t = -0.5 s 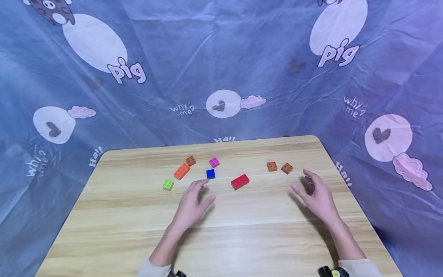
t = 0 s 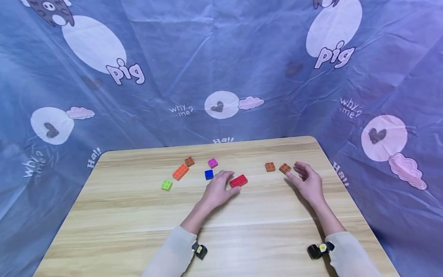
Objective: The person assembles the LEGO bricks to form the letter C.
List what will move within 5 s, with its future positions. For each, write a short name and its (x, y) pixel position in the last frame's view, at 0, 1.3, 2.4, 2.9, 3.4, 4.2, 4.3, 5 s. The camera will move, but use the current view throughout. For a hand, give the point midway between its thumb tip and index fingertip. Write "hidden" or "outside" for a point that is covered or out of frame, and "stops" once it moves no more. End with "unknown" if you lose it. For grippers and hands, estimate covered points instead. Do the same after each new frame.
brown square brick: (285, 168) (283, 169) (248, 186) stops
right hand: (298, 169) (288, 169) (252, 187) (251, 187) (249, 188) stops

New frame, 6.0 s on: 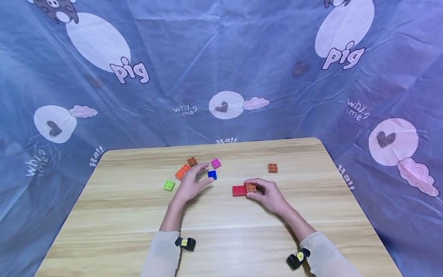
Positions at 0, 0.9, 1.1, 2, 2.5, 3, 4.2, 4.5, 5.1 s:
blue square brick: (212, 175) (221, 178) (226, 181) (233, 190) (232, 190) (232, 188) (232, 188) (233, 192) (233, 192)
left hand: (214, 173) (225, 178) (231, 183) (238, 190) (239, 191) (240, 190) (241, 189) (232, 177) (221, 163)

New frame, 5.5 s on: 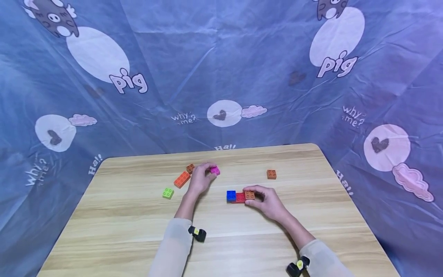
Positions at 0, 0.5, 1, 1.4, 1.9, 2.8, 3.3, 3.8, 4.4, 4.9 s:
pink square brick: (215, 171) (221, 175) (228, 190) (230, 193) stops
left hand: (220, 171) (226, 178) (234, 194) (235, 197) (236, 198) (238, 192) stops

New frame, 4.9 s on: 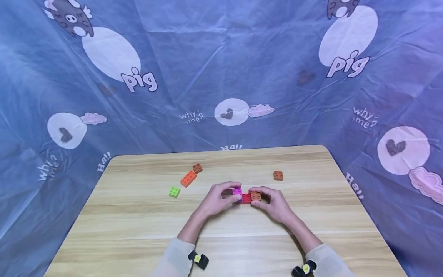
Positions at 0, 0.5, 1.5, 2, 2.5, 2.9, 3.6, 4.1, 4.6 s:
lime green square brick: (174, 192) (174, 192) (174, 192) (174, 192) (174, 192) (175, 192) (206, 183) (230, 184) (236, 189)
left hand: (245, 193) (246, 196) (240, 191) (192, 189) (178, 192) (181, 193) (213, 185) (238, 186) (245, 191)

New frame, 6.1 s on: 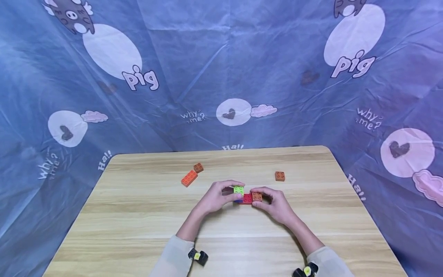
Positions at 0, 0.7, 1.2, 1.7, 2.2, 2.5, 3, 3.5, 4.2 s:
long orange brick: (189, 178) (189, 178) (189, 178) (189, 178) (189, 178) (189, 178) (189, 178) (173, 178) (176, 171)
left hand: (248, 192) (248, 192) (248, 192) (249, 194) (248, 194) (244, 189) (216, 174) (200, 168) (205, 169)

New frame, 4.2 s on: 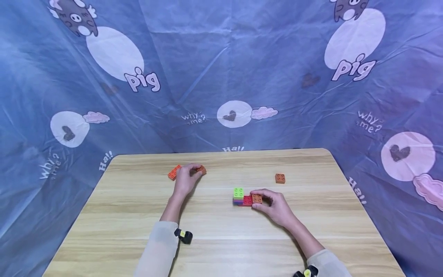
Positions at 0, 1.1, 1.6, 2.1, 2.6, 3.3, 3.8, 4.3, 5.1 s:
brown square brick: (201, 171) (238, 188) stops
left hand: (205, 170) (243, 192) (245, 193) (247, 190) stops

